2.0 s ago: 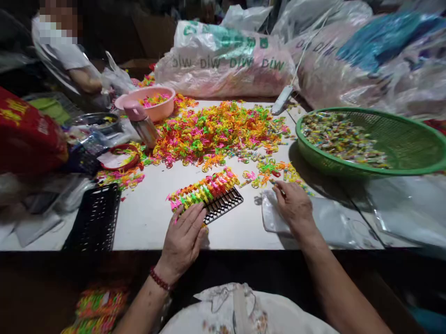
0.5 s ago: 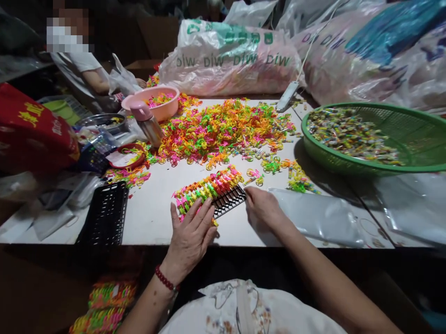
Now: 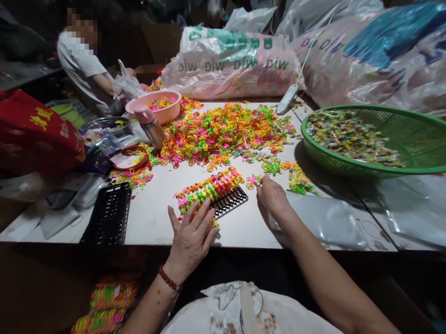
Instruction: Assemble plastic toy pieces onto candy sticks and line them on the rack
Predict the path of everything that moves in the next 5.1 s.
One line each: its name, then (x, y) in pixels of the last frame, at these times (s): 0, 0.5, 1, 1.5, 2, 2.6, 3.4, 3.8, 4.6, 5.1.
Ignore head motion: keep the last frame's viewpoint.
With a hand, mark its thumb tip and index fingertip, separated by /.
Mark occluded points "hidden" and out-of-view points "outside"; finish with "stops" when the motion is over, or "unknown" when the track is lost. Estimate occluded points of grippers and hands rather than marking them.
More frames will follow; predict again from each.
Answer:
pink and green toy sticks: (254, 182) (228, 210) (214, 216) (217, 218) (221, 222) hidden hidden hidden hidden hidden
yellow toy sticks: (297, 175) (297, 175) (297, 175) (297, 175) (298, 177) (228, 204) (220, 213) (222, 216) (219, 218) (215, 218)
left hand: (217, 227)/(217, 212) (205, 225)/(207, 201) (206, 225)/(206, 201) (214, 220)/(221, 201) (219, 224)/(228, 209) (216, 225)/(221, 203) (215, 226)/(218, 202) (217, 224)/(224, 203) (222, 221)/(224, 201) (220, 227)/(225, 206)
right hand: (261, 186)/(260, 184) (224, 217)/(222, 213) (215, 221)/(208, 217) (212, 219)/(208, 218) (310, 188)/(304, 184) (226, 210)/(228, 209) (216, 214)/(218, 219) (218, 211)/(218, 216) (214, 215)/(212, 214) (315, 191)/(310, 192)

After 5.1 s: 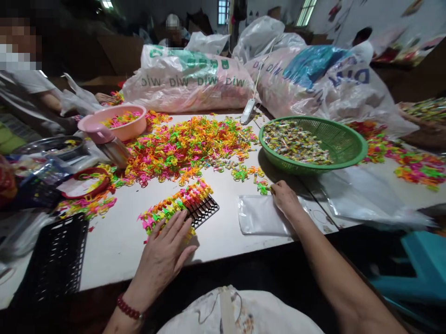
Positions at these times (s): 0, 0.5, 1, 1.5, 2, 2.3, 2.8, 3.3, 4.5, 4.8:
green toy sticks: (263, 187) (252, 190) (210, 216) (190, 230) (192, 231) (192, 231) (192, 231) (192, 231) hidden hidden
orange toy sticks: (256, 173) (256, 173) (256, 173) (256, 173) (256, 173) (253, 172) (216, 208) (196, 224) (195, 228) (195, 228)
left hand: (192, 242)/(195, 220) (183, 246)/(187, 226) (181, 238)/(184, 216) (183, 237)/(185, 213) (193, 235)/(193, 216) (191, 236)/(195, 218) (191, 238)/(191, 213) (191, 240)/(189, 211) (196, 237)/(198, 212) (195, 237)/(197, 212)
right hand: (276, 191)/(273, 192) (260, 190)/(259, 191) (203, 222)/(202, 221) (190, 231)/(181, 228) (243, 182)/(248, 182) (257, 176)/(258, 177) (207, 213)/(208, 211) (197, 227)/(191, 228) (235, 168)/(227, 172) (234, 174)/(226, 175)

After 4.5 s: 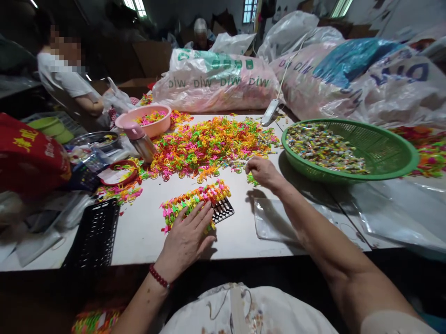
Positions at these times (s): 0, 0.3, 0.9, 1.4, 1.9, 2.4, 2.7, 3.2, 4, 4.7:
bright green toy sticks: (252, 178) (252, 178) (252, 178) (252, 178) (252, 178) (255, 174) (242, 189) (227, 216) (218, 223) (215, 223)
left hand: (213, 235)/(215, 211) (211, 234)/(215, 211) (217, 213)/(219, 190) (221, 202)/(222, 185) (220, 202)/(222, 184) (204, 230)/(215, 215) (207, 231)/(215, 215) (208, 234)/(213, 212) (217, 236)/(223, 211) (212, 230)/(217, 204)
right hand: (254, 171)/(246, 173) (252, 177)/(244, 176) (226, 196)/(222, 197) (225, 196)/(221, 196) (252, 178)/(244, 174) (259, 177)/(256, 175) (245, 196)/(243, 199) (216, 220)/(218, 219) (216, 221)/(206, 214) (247, 199)/(241, 197)

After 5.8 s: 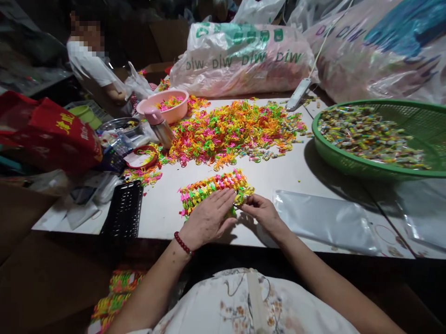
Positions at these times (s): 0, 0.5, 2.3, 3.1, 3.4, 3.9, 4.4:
yellow-green toy sticks: (244, 195) (251, 205) (238, 208) (242, 207) stops
left hand: (235, 220)/(239, 196) (233, 218)/(239, 195) (238, 217)/(242, 189) (237, 218)/(245, 194) (234, 213)/(239, 188) (228, 208)/(239, 188) (230, 211)/(240, 189)
right hand: (240, 205)/(243, 205) (241, 212)/(242, 211) (236, 203)/(227, 202) (239, 207)/(229, 204) (238, 206)/(237, 208) stops

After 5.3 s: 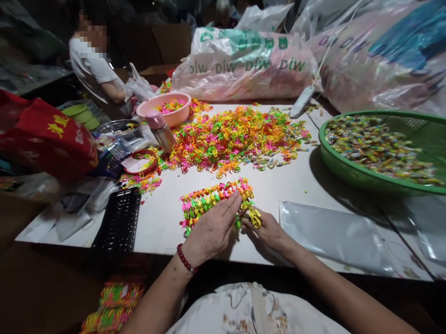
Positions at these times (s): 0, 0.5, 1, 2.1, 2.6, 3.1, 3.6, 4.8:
yellow-green toy sticks: (252, 215) (251, 214) (247, 216) (245, 210) (245, 211) (243, 211) (249, 209) (290, 215)
left hand: (232, 219)/(245, 197) (231, 219)/(246, 203) (235, 219)/(244, 198) (234, 217)/(245, 200) (234, 217)/(247, 199) (234, 216)/(244, 197) (232, 216)/(243, 197) (238, 241)/(250, 228)
right hand: (243, 219)/(243, 219) (242, 217)/(240, 214) (240, 218)/(239, 221) (241, 216)/(239, 218) (240, 215)/(237, 215) (241, 216)/(238, 217) (240, 212)/(241, 214) (280, 219)/(279, 218)

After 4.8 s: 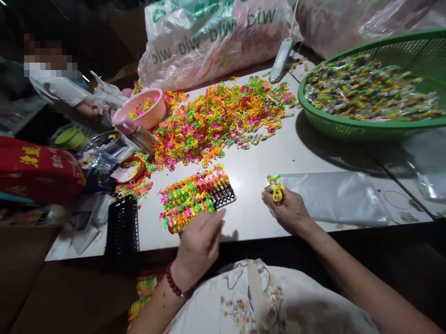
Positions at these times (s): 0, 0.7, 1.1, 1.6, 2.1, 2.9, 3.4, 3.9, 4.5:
yellow-green toy sticks: (276, 188) (273, 189) (272, 189) (276, 178) stops
left hand: (220, 226)/(230, 211) (222, 219)/(217, 201) (221, 222)/(215, 203) (216, 215)/(219, 217) unknown
right hand: (265, 195)/(266, 194) (265, 196)/(266, 195) (265, 196)/(265, 195) (275, 192)/(277, 197) (275, 193)/(273, 192) (276, 193)/(275, 195) (243, 207)/(240, 205) (225, 207)/(219, 206) (230, 207)/(222, 205)

